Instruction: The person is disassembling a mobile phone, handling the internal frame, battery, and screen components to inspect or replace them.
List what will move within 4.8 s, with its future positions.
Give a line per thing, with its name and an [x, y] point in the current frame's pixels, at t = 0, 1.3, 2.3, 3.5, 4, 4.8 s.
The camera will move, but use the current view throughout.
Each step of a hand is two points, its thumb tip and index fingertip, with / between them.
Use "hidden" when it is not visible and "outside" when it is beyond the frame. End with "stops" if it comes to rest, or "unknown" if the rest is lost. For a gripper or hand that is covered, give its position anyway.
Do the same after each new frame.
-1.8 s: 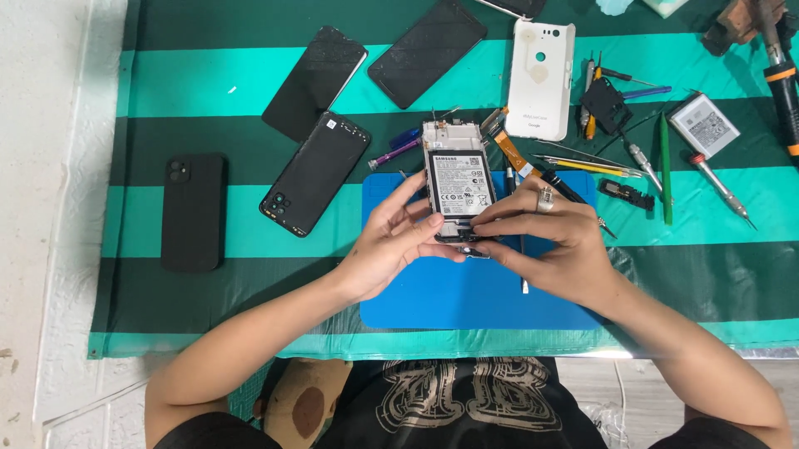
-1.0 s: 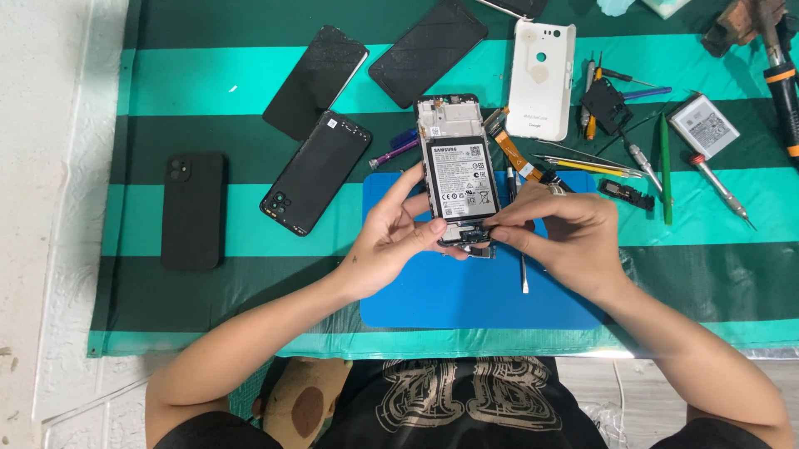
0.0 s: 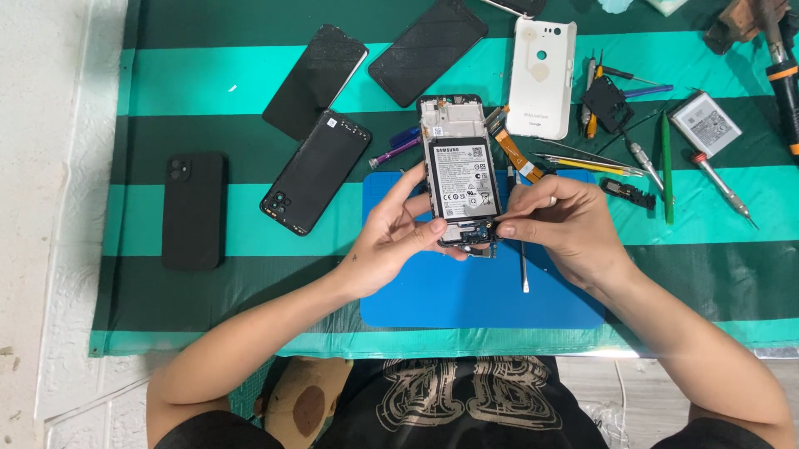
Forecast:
Samsung phone frame with battery: [458, 171] [451, 147] [453, 149] [394, 115] [395, 115] [392, 122]
small black plastic part: [493, 226] [502, 209] [506, 216] hidden hidden [487, 183]
left hand: [443, 223]/[439, 156] [433, 225]/[419, 151] [436, 226]/[421, 150] [397, 176]/[361, 116] [397, 177]/[363, 115] [384, 179]/[372, 127]
right hand: [496, 234]/[511, 214] [516, 216]/[534, 195] [511, 231]/[523, 225] [500, 188]/[485, 185] [499, 188]/[482, 181] [539, 171]/[533, 154]

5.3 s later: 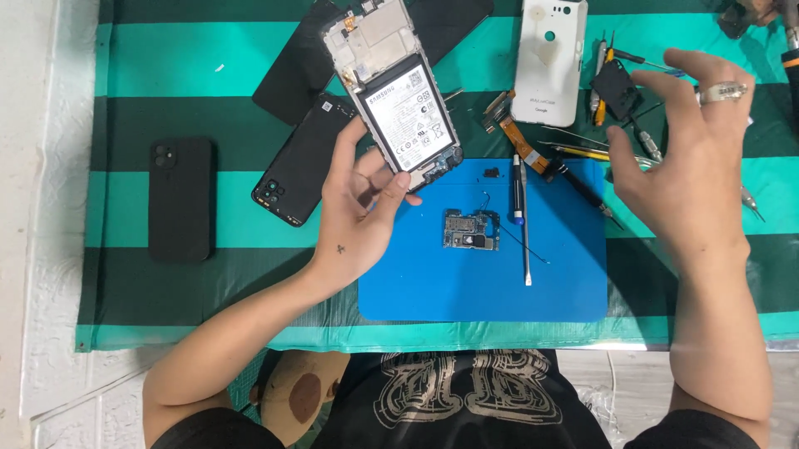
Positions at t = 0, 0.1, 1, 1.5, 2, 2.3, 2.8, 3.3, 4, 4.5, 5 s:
Samsung phone frame with battery: [395, 97] [407, 103] [418, 104] [411, 96] [410, 97] [412, 100] [416, 103] [435, 122] [449, 130] stops
orange flex cable: [516, 137] [516, 137] [516, 137] [512, 135] [566, 106] [561, 115] [576, 172] [571, 169] [525, 206] [544, 194] [563, 182]
left hand: [407, 178]/[375, 114] [413, 182]/[385, 116] [416, 189]/[392, 117] [411, 184]/[389, 111] [415, 186]/[390, 116] [417, 185]/[390, 116] [420, 188]/[395, 118] [429, 198]/[415, 131] [437, 209]/[428, 135] stops
right hand: [611, 126]/[636, 76] [606, 133]/[632, 81] [541, 170]/[546, 158] [544, 163]/[548, 161] [614, 118]/[605, 121] [597, 139]/[601, 123] [589, 156]/[611, 141] [560, 176]/[573, 152] [522, 204]/[530, 195] [546, 199]/[573, 205] [593, 171]/[614, 152]

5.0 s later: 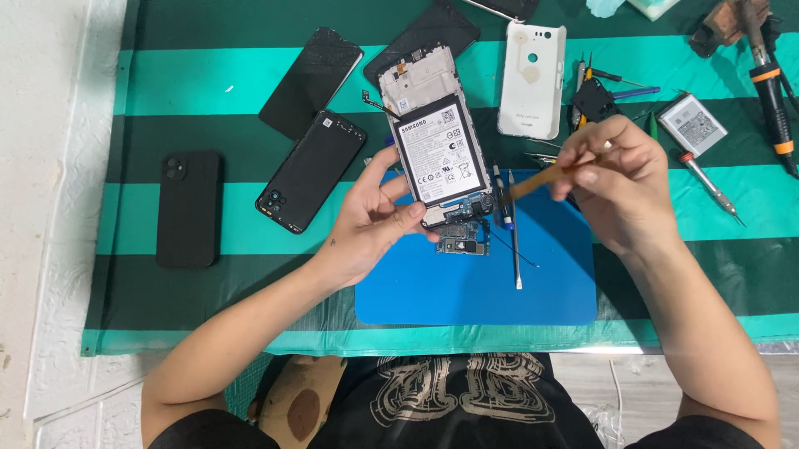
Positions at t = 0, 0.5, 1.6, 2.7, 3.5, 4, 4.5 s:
Samsung phone frame with battery: [436, 140] [429, 140] [457, 154] [436, 143] [450, 153] stops
orange flex cable: [539, 180] [524, 188] [492, 251] [487, 239] [482, 249] stops
left hand: [423, 208]/[415, 144] [409, 192]/[410, 141] [438, 228]/[436, 155] [413, 197]/[418, 146] [433, 224]/[426, 152] [429, 213]/[424, 148] [430, 212]/[426, 150]
right hand: [571, 173]/[589, 155] [557, 164]/[574, 139] [482, 237]/[483, 227] [498, 222]/[499, 186] [486, 228]/[485, 219] stops

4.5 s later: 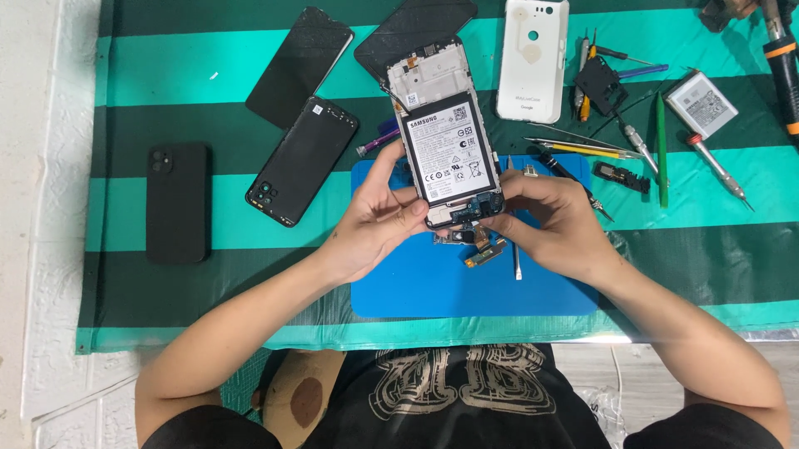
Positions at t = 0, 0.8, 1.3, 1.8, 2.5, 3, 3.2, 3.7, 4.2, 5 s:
Samsung phone frame with battery: [444, 137] [442, 136] [425, 122] [447, 143] [450, 151] [451, 149] [451, 149] [450, 147] [440, 158] [427, 182]
orange flex cable: [482, 242] [482, 243] [493, 222] [476, 240] hidden hidden hidden hidden [500, 259] [457, 244]
left hand: [425, 204]/[420, 138] [420, 200]/[416, 134] [410, 187]/[403, 119] [432, 222]/[421, 142] [430, 233]/[421, 164] [432, 234]/[428, 164] [433, 234]/[429, 164] [433, 229]/[427, 153] [426, 217]/[441, 149] [391, 198]/[450, 206]
right hand: [485, 220]/[481, 216] [482, 218]/[484, 212] [497, 198]/[493, 187] [481, 219]/[484, 214] [488, 216]/[490, 211] [488, 224]/[493, 211] [487, 226]/[493, 209] [479, 220]/[490, 214] [485, 229]/[497, 203] [466, 241]/[463, 248]

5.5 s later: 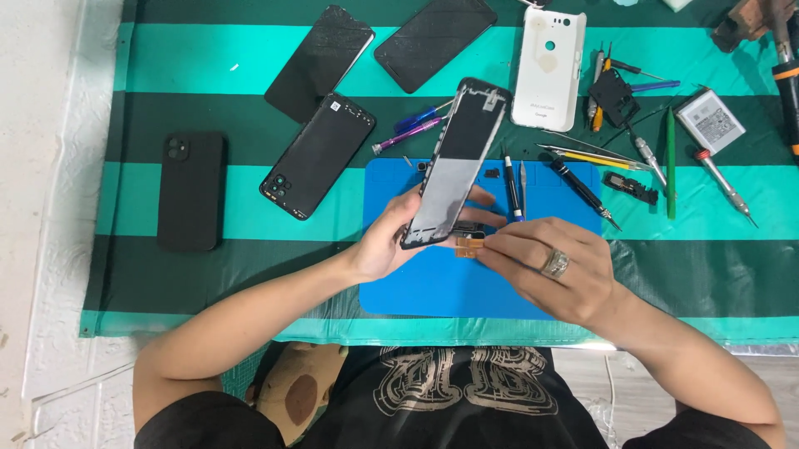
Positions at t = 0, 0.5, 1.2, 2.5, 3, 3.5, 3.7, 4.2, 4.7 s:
Samsung phone frame with battery: [457, 162] [438, 159] [444, 166] [443, 168] [441, 172] [440, 172] [435, 173] [462, 171] [439, 182]
left hand: [417, 198]/[481, 178] [426, 211]/[461, 164] [444, 223]/[448, 157] [450, 226]/[444, 152] [459, 232]/[447, 154] [461, 236]/[438, 153] [458, 234]/[429, 146] [464, 237]/[416, 137] [465, 263]/[441, 153]
right hand: [492, 248]/[481, 259] [500, 236]/[482, 247] [492, 227]/[484, 238] [479, 243]/[478, 253] [483, 240]/[472, 253] [476, 240]/[469, 252] [482, 242]/[473, 250] [476, 251]/[472, 243] [486, 252]/[477, 255]

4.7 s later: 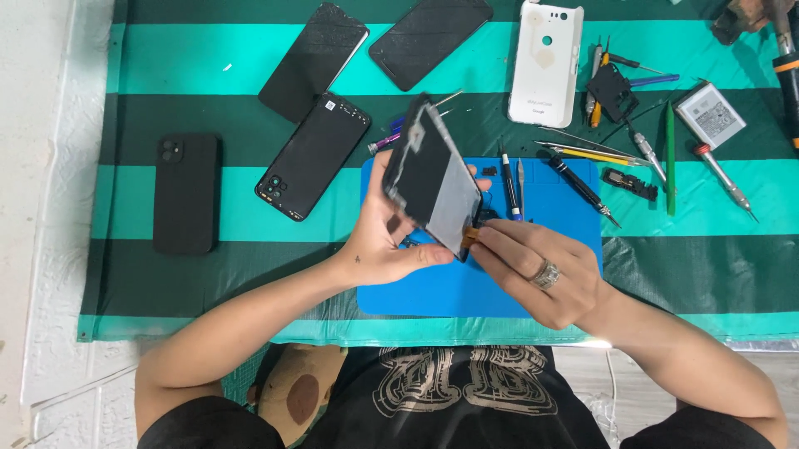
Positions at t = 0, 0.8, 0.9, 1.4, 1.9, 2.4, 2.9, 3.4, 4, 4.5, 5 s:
Samsung phone frame with battery: [434, 182] [425, 215] [425, 224] [429, 248] [434, 258] [440, 258] [438, 256] [434, 247] [432, 176] [432, 179] [424, 173]
left hand: [461, 263]/[436, 152] [452, 277]/[454, 155] [451, 278]/[457, 156] [469, 290]/[460, 185] [470, 293]/[462, 193] [469, 291]/[462, 195] [470, 289]/[458, 195] [471, 284]/[458, 185] [451, 215]/[438, 173] [446, 200]/[432, 171] [445, 203]/[424, 177]
right hand: [484, 252]/[475, 254] [488, 248]/[484, 259] [487, 246]/[484, 258] [484, 242]/[482, 251] [500, 253]/[480, 254] [496, 252]/[477, 256] [500, 255]/[474, 250] [487, 247]/[480, 245] [473, 234]/[474, 220] [480, 233]/[472, 224] [484, 231]/[482, 230]

